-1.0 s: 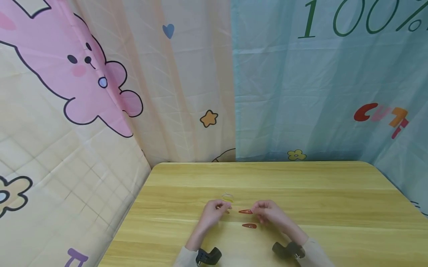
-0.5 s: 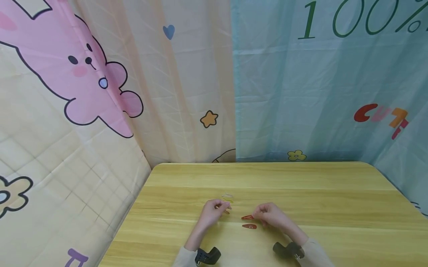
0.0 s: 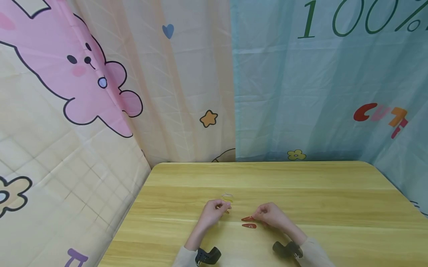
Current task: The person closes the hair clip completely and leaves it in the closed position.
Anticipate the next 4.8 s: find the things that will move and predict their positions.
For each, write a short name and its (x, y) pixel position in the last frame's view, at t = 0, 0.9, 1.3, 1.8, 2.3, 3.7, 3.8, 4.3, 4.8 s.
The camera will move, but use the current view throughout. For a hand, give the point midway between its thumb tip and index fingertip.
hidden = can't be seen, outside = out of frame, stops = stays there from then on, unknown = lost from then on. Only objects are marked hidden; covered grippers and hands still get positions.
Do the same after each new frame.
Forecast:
left hand: (229, 208) (229, 208) (227, 207) (218, 207) (218, 211) stops
right hand: (252, 219) (253, 220) (254, 220) (252, 218) (252, 214) (253, 211) stops

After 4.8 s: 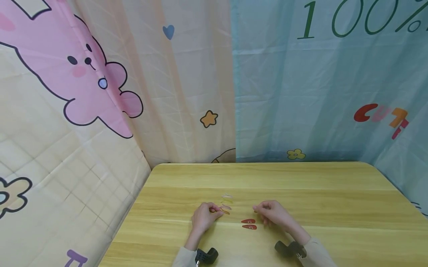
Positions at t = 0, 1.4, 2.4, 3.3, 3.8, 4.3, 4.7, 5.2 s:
orange snap hair clip: (225, 212) (233, 201) (238, 198) (243, 200) stops
left hand: (220, 215) (228, 205) (232, 203) (235, 205) (238, 206) (238, 205) stops
right hand: (253, 212) (253, 203) (249, 196) (246, 202) stops

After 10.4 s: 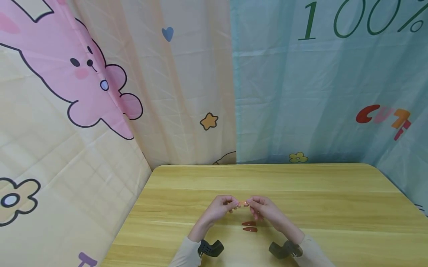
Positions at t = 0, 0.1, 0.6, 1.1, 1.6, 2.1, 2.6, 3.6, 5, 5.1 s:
orange snap hair clip: (243, 204) (243, 204) (244, 203) (244, 202) (246, 206) (246, 211) (249, 214) stops
left hand: (237, 206) (237, 206) (239, 205) (235, 204) (226, 197) (224, 197) (226, 199) (225, 199) (222, 204) (222, 204)
right hand: (245, 206) (246, 206) (248, 204) (249, 204) (251, 207) (250, 212) (251, 213) (255, 215) stops

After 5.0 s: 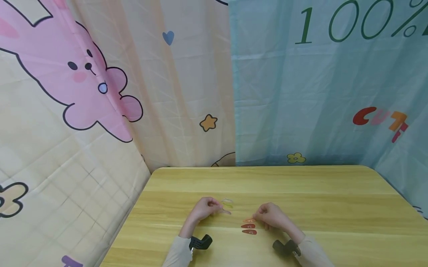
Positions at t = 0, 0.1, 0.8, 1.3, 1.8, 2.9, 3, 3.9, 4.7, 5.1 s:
pink snap hair clip: (225, 211) (225, 211) (225, 211) (226, 212) (226, 212) (229, 210) (231, 209) (241, 207) stops
left hand: (219, 209) (220, 209) (220, 213) (220, 214) (220, 214) (225, 212) (226, 211) (236, 209) (239, 212) (239, 212)
right hand: (255, 219) (255, 218) (256, 214) (255, 214) (255, 215) (253, 215) (253, 215) (245, 208) stops

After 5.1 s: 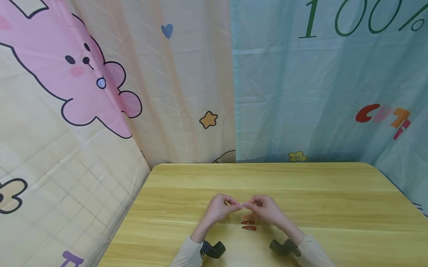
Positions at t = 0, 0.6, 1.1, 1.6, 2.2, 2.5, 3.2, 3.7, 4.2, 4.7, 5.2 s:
left hand: (239, 209) (239, 207) (240, 205) (238, 204) (238, 201) stops

